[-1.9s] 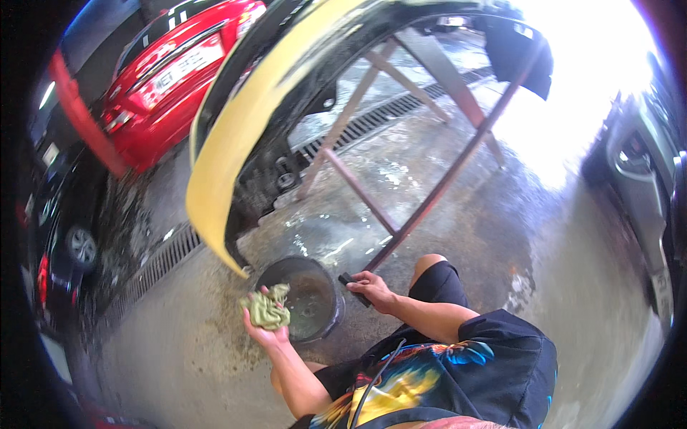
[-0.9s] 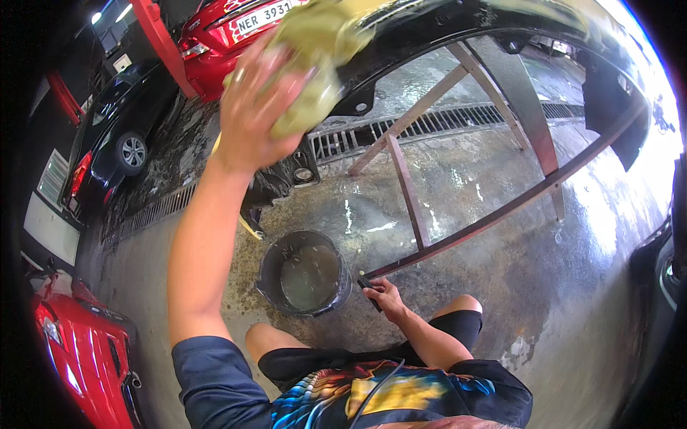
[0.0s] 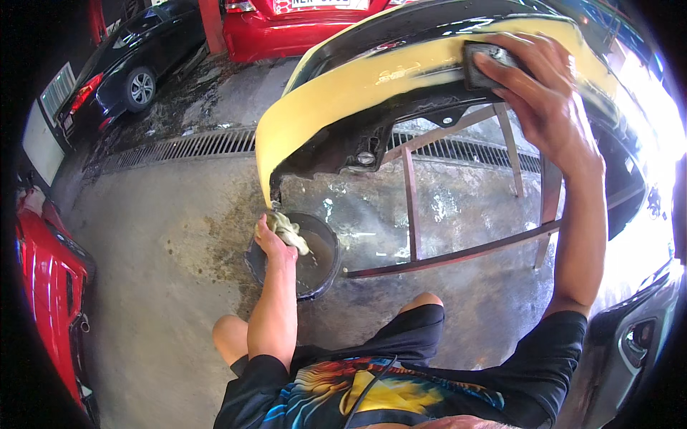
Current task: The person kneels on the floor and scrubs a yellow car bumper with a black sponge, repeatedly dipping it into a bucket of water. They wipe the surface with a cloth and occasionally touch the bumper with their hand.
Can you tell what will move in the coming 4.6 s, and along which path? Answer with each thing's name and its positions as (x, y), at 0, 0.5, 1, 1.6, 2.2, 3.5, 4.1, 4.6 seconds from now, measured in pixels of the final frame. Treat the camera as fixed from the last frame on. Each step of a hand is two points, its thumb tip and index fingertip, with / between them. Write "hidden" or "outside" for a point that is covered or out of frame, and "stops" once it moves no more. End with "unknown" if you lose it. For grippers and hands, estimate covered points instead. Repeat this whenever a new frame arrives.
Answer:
yellow-green cloth: (288, 232) (302, 215) stops
black sanding sponge: (489, 65) (511, 46) (397, 65) (425, 54) (462, 47) (420, 77) (389, 84) (340, 105)
left hand: (263, 213)/(269, 214) (265, 203)/(291, 193) (264, 204)/(291, 192) (266, 203)/(290, 191) (268, 200)/(294, 190) (267, 199)/(294, 196) stops
right hand: (503, 87)/(480, 55) (519, 66)/(496, 37) (422, 73)/(387, 54) (448, 70)/(416, 44) (469, 69)/(442, 36) (445, 95)/(399, 74) (431, 103)/(382, 90) (385, 124)/(335, 110)

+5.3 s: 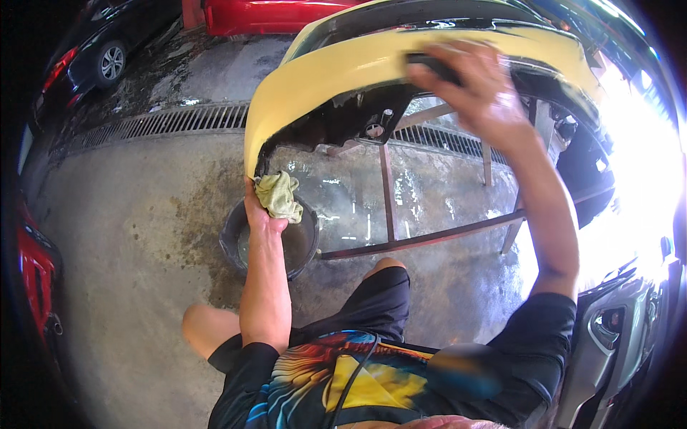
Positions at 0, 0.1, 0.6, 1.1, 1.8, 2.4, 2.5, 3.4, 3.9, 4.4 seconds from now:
black sanding sponge: (433, 69) (362, 74) (379, 66) (417, 62) (424, 60) (473, 58) (485, 63) (383, 68) (323, 96) (278, 128)
right hand: (445, 91)/(409, 69) (404, 102)/(359, 78) (409, 98)/(368, 78) (440, 79)/(399, 64) (444, 79)/(411, 63) (473, 77)/(442, 60) (477, 76)/(449, 57) (404, 84)/(364, 70) (355, 107)/(310, 100) (306, 142)/(275, 134)

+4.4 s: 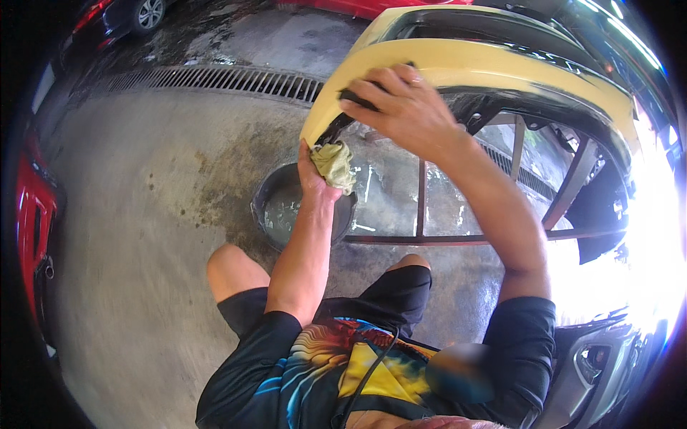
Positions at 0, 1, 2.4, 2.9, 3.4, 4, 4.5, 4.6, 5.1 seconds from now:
yellow-green cloth: (333, 165) (328, 164) (322, 164) (320, 165) (315, 164) (320, 168) stops
black sanding sponge: (362, 100) (380, 67) (466, 72) (425, 72) (455, 73) (435, 58) (496, 81) (420, 64) (456, 73)
left hand: (301, 140)/(326, 132) (296, 141)/(324, 135) (289, 144)/(318, 137) (291, 142)/(319, 138) (283, 141)/(314, 137) (286, 145)/(316, 140) (286, 144)/(311, 134) (289, 142)/(316, 136) (288, 142)/(318, 137)
right hand: (387, 120)/(357, 105) (420, 94)/(391, 73) (488, 96)/(462, 77) (453, 92)/(428, 78) (468, 89)/(449, 75) (455, 88)/(438, 71) (495, 99)/(481, 80) (439, 94)/(416, 77) (475, 98)/(449, 81)

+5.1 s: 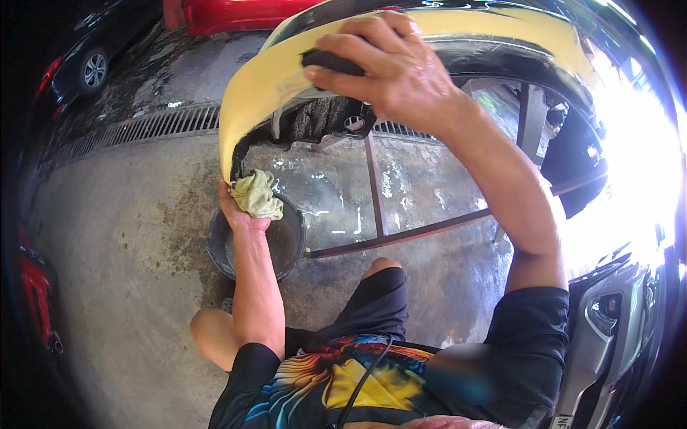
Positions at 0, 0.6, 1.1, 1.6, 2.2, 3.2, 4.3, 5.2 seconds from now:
yellow-green cloth: (255, 194) (256, 198) (258, 195) (264, 190) (257, 192) (244, 246) (204, 194) (238, 138)
black sanding sponge: (332, 64) (411, 46) (333, 67) (343, 57) (369, 55) (270, 240) (263, 240) (261, 239)
left hand: (220, 180)/(245, 167) (222, 182)/(249, 172) (224, 178)/(251, 168) (225, 177)/(247, 161) (221, 179)/(251, 166) (239, 227)/(238, 230) (190, 175)/(189, 174) (539, 49)/(554, 28)
right hand: (366, 84)/(322, 77) (418, 76)/(381, 55) (359, 92)/(312, 78) (386, 74)/(336, 66) (362, 77)/(348, 48) (280, 247)/(263, 235) (267, 251)/(256, 237) (265, 250)/(254, 234)

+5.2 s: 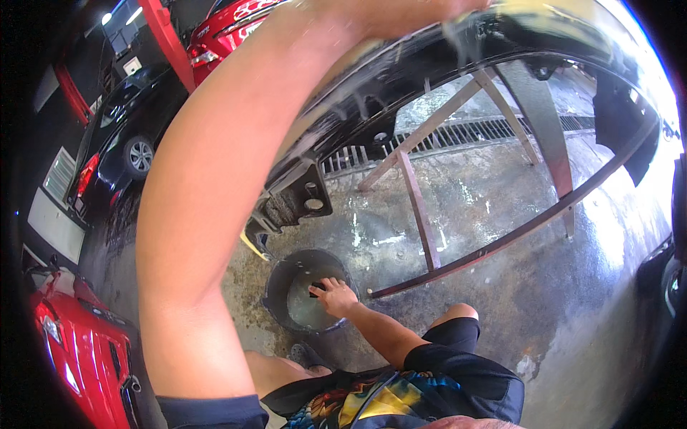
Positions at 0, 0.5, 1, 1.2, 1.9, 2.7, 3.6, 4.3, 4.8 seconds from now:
yellow-green cloth: (245, 226) (243, 182) outside outside (252, 271) (322, 290) (313, 300) stops
left hand: (482, 1)/outside (258, 205)/(253, 176) (473, 3)/outside (499, 3)/(515, 1) (263, 276)/(253, 268) (322, 287)/(308, 278) (402, 130)/(409, 48) (387, 112)/(404, 43) (354, 140)/(358, 65)
right hand: (321, 300)/(309, 288) (322, 301)/(311, 289) (324, 301)/(313, 289) (324, 302)/(314, 291) (326, 300)/(316, 285) (325, 275)/(315, 278) (320, 309)/(310, 282) stops

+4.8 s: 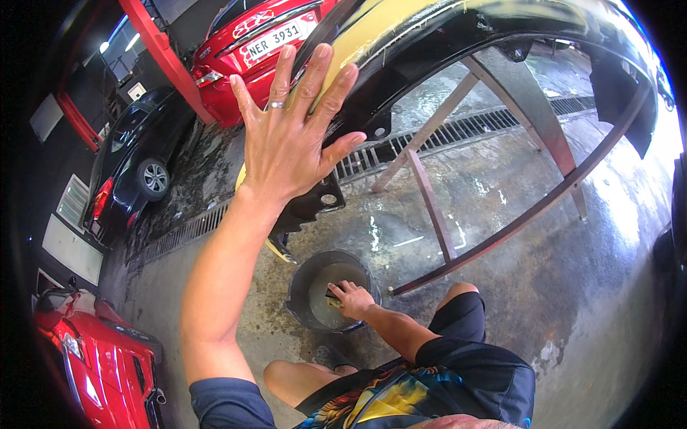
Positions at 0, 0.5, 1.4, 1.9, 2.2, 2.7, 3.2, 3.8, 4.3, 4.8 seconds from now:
yellow-green cloth: (334, 301) (334, 302) (336, 301) (339, 301) (342, 301) (338, 290) (335, 303) (336, 301) (326, 293) (331, 251)
black sanding sponge: (334, 293) (334, 293) (334, 291) (337, 293) (340, 293) (340, 282) (324, 287) (337, 283) (333, 281) (430, 89)
left hand: (358, 137)/(353, 71) (355, 122)/(352, 61) (328, 139)/(322, 84) (358, 117)/(359, 62) (305, 150)/(284, 106) (303, 289)/(306, 292) (303, 287)/(323, 284) (319, 283)/(326, 281) (310, 283)/(316, 278) (297, 239)/(318, 224)
right hand: (340, 309)/(329, 284) (342, 310)/(330, 285) (343, 308)/(331, 284) (345, 309)/(333, 284) (347, 308)/(335, 283) (333, 298)/(336, 271) (322, 299)/(316, 277) (330, 286)/(325, 274) (337, 291)/(323, 269) (472, 106)/(404, 96)

